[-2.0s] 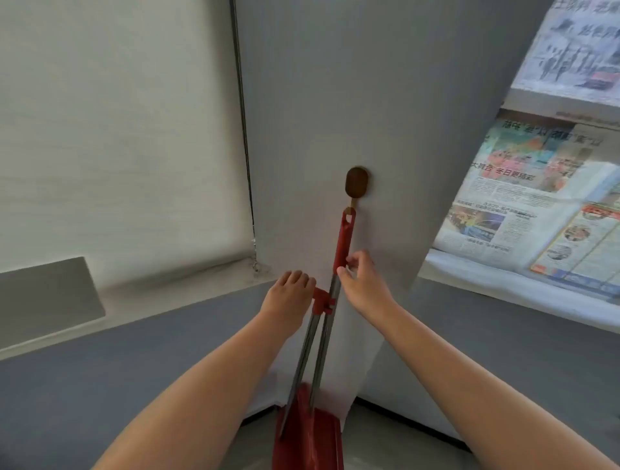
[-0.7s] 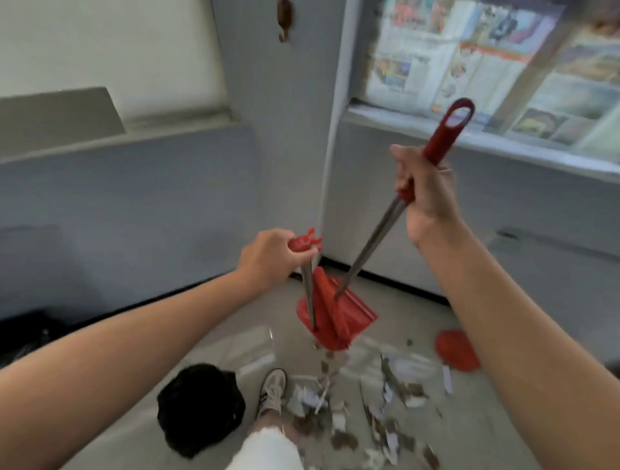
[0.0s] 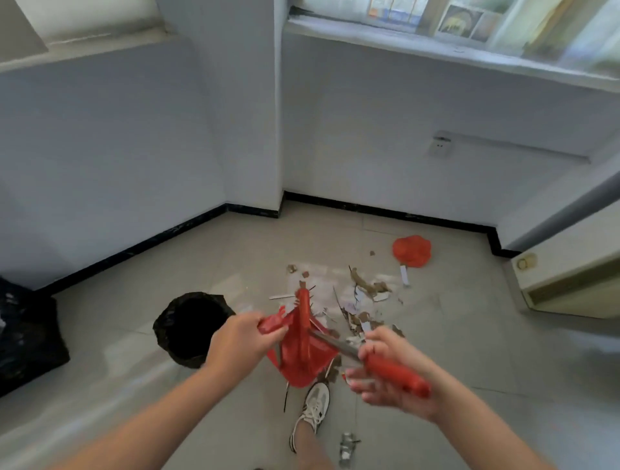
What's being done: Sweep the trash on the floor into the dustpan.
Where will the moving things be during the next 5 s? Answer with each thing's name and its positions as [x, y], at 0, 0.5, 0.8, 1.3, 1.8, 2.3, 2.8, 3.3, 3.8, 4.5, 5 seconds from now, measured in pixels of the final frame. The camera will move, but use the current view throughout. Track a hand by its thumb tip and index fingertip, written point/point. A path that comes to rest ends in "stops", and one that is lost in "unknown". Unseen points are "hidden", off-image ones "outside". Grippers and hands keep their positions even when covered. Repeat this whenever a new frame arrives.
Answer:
red broom with metal handle: [331, 342] [299, 443] [349, 347] [441, 260] [452, 237] [429, 275] [394, 354] [363, 282] [325, 274] [338, 304] [312, 321]
red long-handled dustpan: [289, 357] [222, 431] [289, 348] [381, 257] [407, 221] [388, 245] [323, 308] [283, 327] [285, 293] [268, 346] [239, 376]
crumpled red plastic bag: [412, 251] [412, 251] [412, 251] [412, 251] [418, 249] [384, 277] [351, 338] [349, 332] stops
pile of paper and cardboard scraps: [356, 310] [356, 310] [356, 310] [356, 310] [356, 310] [356, 310] [342, 364] [327, 344] [327, 344] [327, 344] [318, 350]
left hand: [286, 329]/[258, 342] [221, 396]/[186, 415] [257, 370]/[248, 365] [363, 266]/[372, 262] [389, 243]/[393, 230] [366, 256]/[373, 246] [280, 321]/[292, 306] [256, 334]/[258, 328] [245, 333]/[252, 308] [218, 391]/[223, 369] [189, 428]/[195, 406]
right hand: [359, 352]/[354, 359] outside/[326, 463] [365, 459]/[370, 438] [456, 303]/[461, 306] [458, 256]/[458, 254] [452, 316]/[439, 299] [438, 409]/[416, 382] [387, 318]/[380, 305] [349, 303]/[342, 301] [392, 341]/[375, 329] [362, 336]/[347, 333]

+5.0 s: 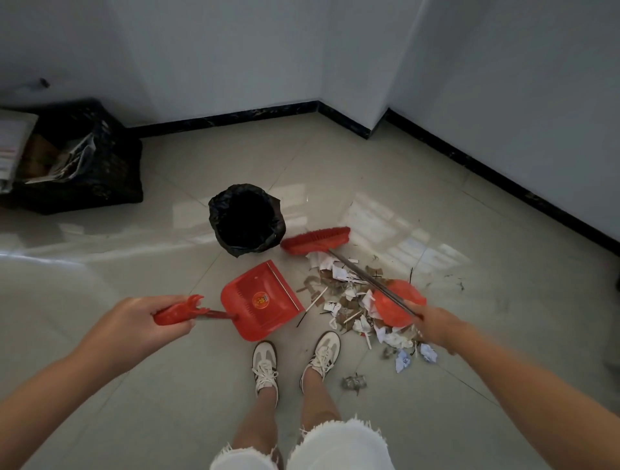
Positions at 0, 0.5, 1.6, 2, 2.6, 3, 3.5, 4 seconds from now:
red broom with metal handle: [360, 272] [440, 337] [435, 371] [399, 390] outside [339, 415] [354, 450] outside
red long-handled dustpan: [258, 301] [288, 293] [361, 266] [281, 276] [288, 336] [293, 333] [255, 303] [225, 378]
pile of paper and cardboard scraps: [354, 302] [381, 333] [378, 318] [355, 314] stops
left hand: [191, 329]/[202, 312] [238, 302]/[260, 291] [346, 238]/[338, 234] [276, 238]/[266, 228] [283, 302]/[283, 283] [275, 292]/[277, 274] [247, 278]/[245, 262] [160, 334]/[148, 318]
right hand: [411, 316]/[395, 304] [513, 447]/[503, 418] [411, 417]/[415, 405] [380, 448]/[392, 440] outside [304, 414]/[313, 413] outside outside

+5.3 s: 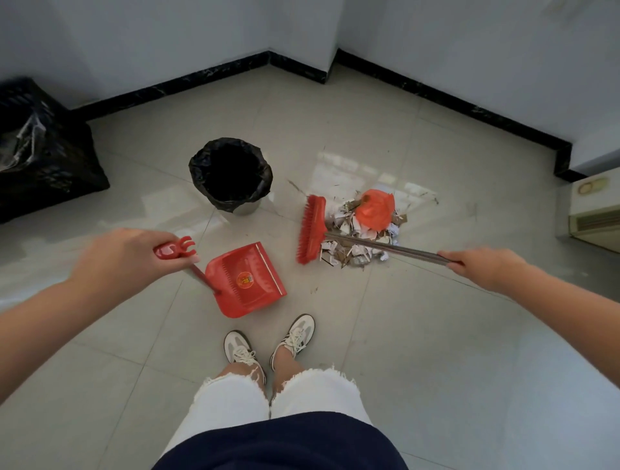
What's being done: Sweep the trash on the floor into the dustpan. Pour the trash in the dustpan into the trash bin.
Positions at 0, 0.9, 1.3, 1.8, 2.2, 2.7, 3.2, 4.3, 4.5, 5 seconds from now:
red broom with metal handle: [378, 246] [475, 250] [456, 209] [397, 192] [339, 192] [372, 188] [331, 213] [424, 184] [431, 187] [427, 225]
red long-handled dustpan: [242, 280] [288, 230] [288, 192] [281, 168] [282, 168] [269, 171] [267, 177] [313, 195] [335, 196] [257, 208]
crumpled red plastic bag: [375, 209] [375, 209] [375, 209] [364, 196] [314, 182] [276, 158] [276, 158] [309, 192] [318, 188] [253, 186]
pile of paper and cardboard scraps: [356, 240] [356, 240] [356, 240] [347, 221] [327, 211] [312, 188] [308, 188] [347, 192] [366, 183] [272, 162]
left hand: [199, 260]/[179, 260] [275, 208]/[255, 201] [279, 166]/[260, 164] [287, 151]/[265, 150] [290, 146]/[266, 146] [256, 154]/[244, 156] [263, 160]/[248, 161] [247, 169]/[224, 168] [217, 169]/[190, 170] outside
right hand: [451, 260]/[443, 254] [549, 312]/[558, 312] [491, 246]/[486, 238] [421, 218]/[416, 227] [361, 232]/[352, 229] [409, 241]/[395, 225] [347, 255]/[338, 256] [471, 219]/[462, 200] [483, 218]/[474, 202] [468, 251]/[472, 247]

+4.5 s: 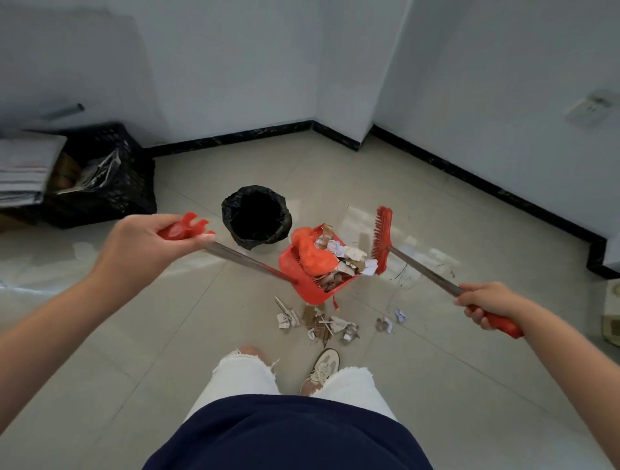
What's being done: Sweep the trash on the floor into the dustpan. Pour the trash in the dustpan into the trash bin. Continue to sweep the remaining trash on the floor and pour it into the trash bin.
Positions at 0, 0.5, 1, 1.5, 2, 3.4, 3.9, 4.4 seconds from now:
red broom with metal handle: [418, 267] [406, 304] [376, 302] [328, 290] [304, 294] [396, 258] [317, 197] [348, 216]
red long-handled dustpan: [310, 269] [246, 268] [194, 261] [202, 228] [193, 217] [278, 282] [275, 231] [260, 231]
crumpled red plastic bag: [313, 253] [266, 239] [239, 240] [248, 222] [240, 228] [257, 226] stops
pile of paper and cardboard scraps: [341, 262] [265, 234] [187, 230] [179, 210] [159, 215] [321, 317] stops
left hand: [217, 238]/[201, 232] [26, 310]/[34, 327] [5, 318]/[31, 334] [41, 307]/[38, 319] [88, 344]/[71, 361] [264, 268]/[246, 289] [280, 237]/[269, 239] [245, 242]/[235, 250]
right hand: [462, 307]/[459, 289] [441, 337]/[444, 334] [416, 342]/[411, 331] [368, 322]/[366, 305] [345, 323]/[344, 304] [440, 308]/[425, 292] [349, 220]/[345, 212] [388, 231]/[382, 225]

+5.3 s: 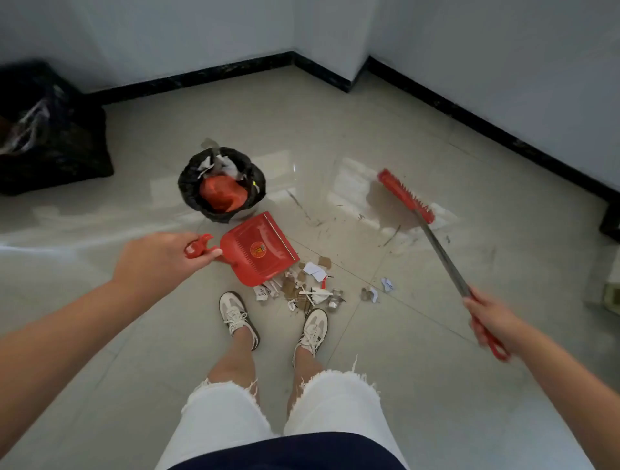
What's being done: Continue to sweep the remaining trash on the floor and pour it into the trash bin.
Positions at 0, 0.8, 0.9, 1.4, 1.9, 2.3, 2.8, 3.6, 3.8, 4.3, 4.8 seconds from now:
red broom with metal handle: [441, 254] [329, 359] [341, 362] [326, 392] [269, 438] outside [219, 400] [170, 364] [159, 374] [209, 311] [160, 331]
red long-handled dustpan: [257, 250] [217, 261] [198, 264] [154, 290] [133, 311] [104, 312] [84, 303] [134, 298] [128, 298] [92, 307] [96, 297]
pile of paper and cardboard scraps: [305, 288] [305, 288] [305, 288] [305, 288] [305, 288] [305, 288] [305, 288] [259, 271] [246, 272] [221, 278] [230, 272]
left hand: [221, 251]/[205, 246] [180, 242]/[166, 233] [158, 241]/[141, 234] [69, 271]/[81, 252] [59, 280]/[64, 261] outside [35, 289]/[30, 273] [131, 291]/[117, 278] [120, 293]/[103, 282] [46, 294]/[33, 292] [90, 280]/[71, 284]
right hand: [472, 303]/[466, 290] [325, 461]/[331, 428] [323, 468]/[336, 437] [301, 448]/[296, 441] outside outside [195, 433]/[192, 434] [143, 442]/[157, 429] outside/[159, 456] [215, 386]/[216, 367] [158, 418]/[176, 376]

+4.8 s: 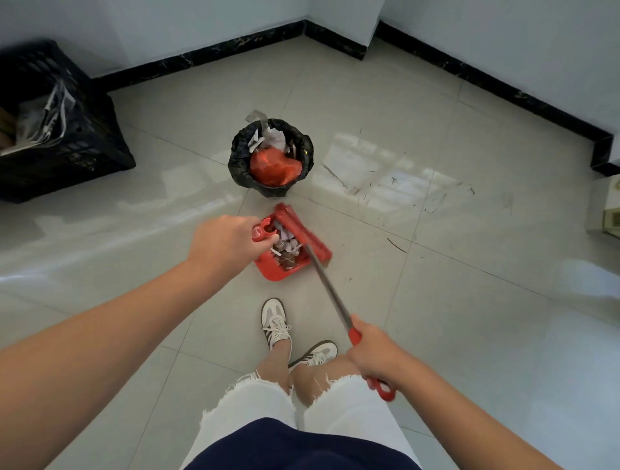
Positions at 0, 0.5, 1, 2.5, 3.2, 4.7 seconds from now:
red broom with metal handle: [325, 281] [445, 284] [440, 284] [345, 364] [260, 438] [338, 457]
red long-handled dustpan: [281, 250] [306, 235] [334, 228] [180, 402] [131, 418] [192, 258]
pile of paper and cardboard scraps: [287, 248] [288, 241] [308, 234] [204, 344] [177, 356] [192, 246]
left hand: [274, 233]/[251, 241] [282, 234]/[267, 226] [318, 220]/[297, 214] [164, 415]/[142, 400] [107, 416]/[97, 403] [72, 358]/[63, 382]
right hand: [364, 352]/[351, 320] [489, 361]/[478, 323] [454, 346]/[443, 326] [375, 424]/[364, 400] outside outside

